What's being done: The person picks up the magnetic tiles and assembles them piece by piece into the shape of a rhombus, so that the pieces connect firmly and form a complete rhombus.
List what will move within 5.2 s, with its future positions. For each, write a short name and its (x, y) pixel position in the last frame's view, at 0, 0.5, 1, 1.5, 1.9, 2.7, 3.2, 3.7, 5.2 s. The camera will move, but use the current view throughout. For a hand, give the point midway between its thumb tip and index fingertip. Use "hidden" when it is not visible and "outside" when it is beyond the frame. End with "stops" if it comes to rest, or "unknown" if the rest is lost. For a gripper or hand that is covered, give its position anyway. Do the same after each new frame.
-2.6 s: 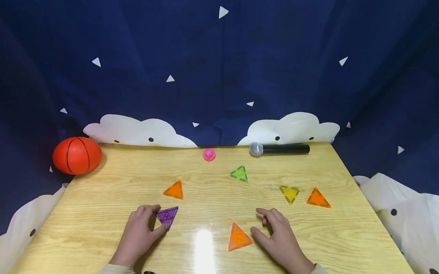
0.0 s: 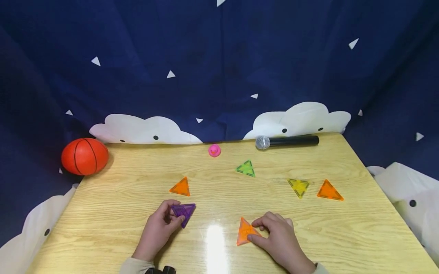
purple triangular magnetic tile: (185, 212) (196, 216) (201, 218) (213, 221) (219, 222) (225, 223) (228, 224) (231, 226) (238, 228)
orange triangular magnetic tile: (246, 232) (247, 232) (247, 232) (246, 232) (246, 232) (246, 232) (246, 232) (245, 231) (251, 223)
left hand: (184, 211) (195, 215) (201, 217) (214, 220) (220, 220) (226, 221) (229, 223) (232, 224) (235, 227)
right hand: (251, 233) (251, 233) (251, 233) (250, 232) (251, 232) (251, 233) (251, 233) (251, 234) (257, 219)

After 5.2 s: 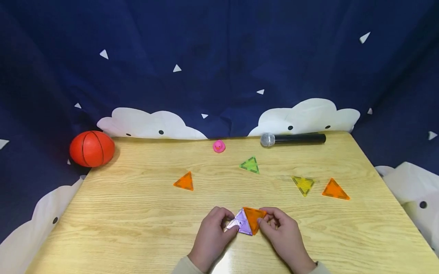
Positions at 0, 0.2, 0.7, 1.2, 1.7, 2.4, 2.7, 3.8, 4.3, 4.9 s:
orange triangular magnetic tile: (186, 182) (186, 182) (186, 182) (186, 182) (186, 182) (188, 182) (190, 186) (200, 196) (209, 202) (215, 205)
left hand: (238, 223) (236, 223) (208, 204) (185, 189) (183, 181) (192, 180) (195, 183) (202, 192) (212, 198) (218, 203)

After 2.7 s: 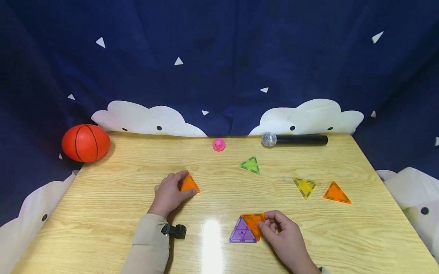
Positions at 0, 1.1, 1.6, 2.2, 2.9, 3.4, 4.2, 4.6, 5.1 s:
purple triangular magnetic tile: (242, 233) (242, 233) (242, 233) (242, 233) (242, 233) (243, 233) (243, 232) (247, 232) (254, 231)
orange triangular magnetic tile: (254, 223) (254, 223) (254, 224) (254, 223) (254, 223) (254, 223) (255, 223) (257, 222) (262, 218)
orange triangular magnetic tile: (189, 185) (198, 196) (208, 203) (214, 206) (221, 213) (226, 217) (231, 218) (235, 219) (242, 221)
left hand: (193, 181) (200, 192) (210, 198) (217, 203) (224, 209) (229, 213) (235, 214) (238, 215) (246, 218)

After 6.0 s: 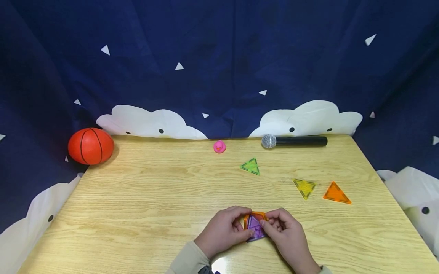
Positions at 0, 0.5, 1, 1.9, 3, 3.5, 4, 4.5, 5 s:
orange triangular magnetic tile: (246, 221) (248, 221) (250, 221) (254, 224) (262, 229) (262, 228) (261, 226) (257, 224) (257, 224)
right hand: (263, 219) (261, 222) (259, 222) (262, 221) (266, 213) (267, 213) (267, 210) (263, 213) (263, 215)

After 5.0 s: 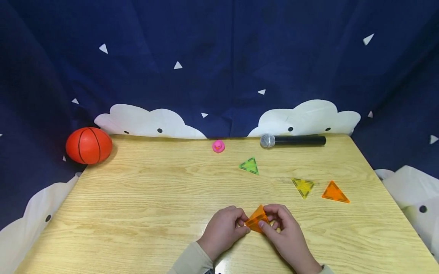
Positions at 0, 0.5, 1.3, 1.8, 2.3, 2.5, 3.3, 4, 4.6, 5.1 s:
purple triangular magnetic tile: hidden hidden hidden hidden (237, 208) (227, 201) (197, 187) (179, 185) stops
orange triangular magnetic tile: (259, 212) (258, 212) (248, 212) (245, 212) (232, 202) (222, 195) (195, 181) (176, 179) stops
orange triangular magnetic tile: (256, 223) (257, 223) (246, 220) (242, 221) (229, 211) (219, 204) (190, 188) (170, 187) stops
left hand: (250, 227) (253, 225) (254, 219) (255, 219) (242, 209) (232, 202) (199, 186) (179, 183) (199, 179) (221, 192)
right hand: (262, 215) (260, 216) (253, 218) (249, 223) (252, 224) (252, 224) (252, 225) (251, 225) (277, 207) (301, 188)

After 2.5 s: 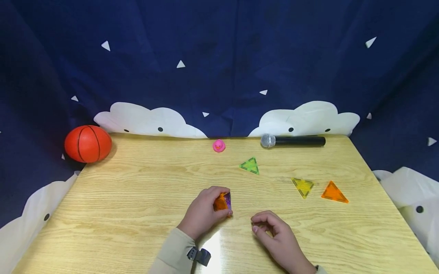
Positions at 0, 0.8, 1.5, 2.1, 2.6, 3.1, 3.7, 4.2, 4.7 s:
purple triangular magnetic tile: (228, 201) (198, 186) (180, 184) stops
orange triangular magnetic tile: (223, 194) (196, 180) (176, 178) stops
orange triangular magnetic tile: (220, 203) (191, 188) (171, 186) stops
left hand: (233, 201) (200, 186) (180, 182) (201, 179) (222, 191) (231, 189) (241, 177) (250, 166) (255, 163)
right hand: (253, 223) (253, 224) (252, 225) (278, 207) (302, 188) (318, 180) (311, 182) stops

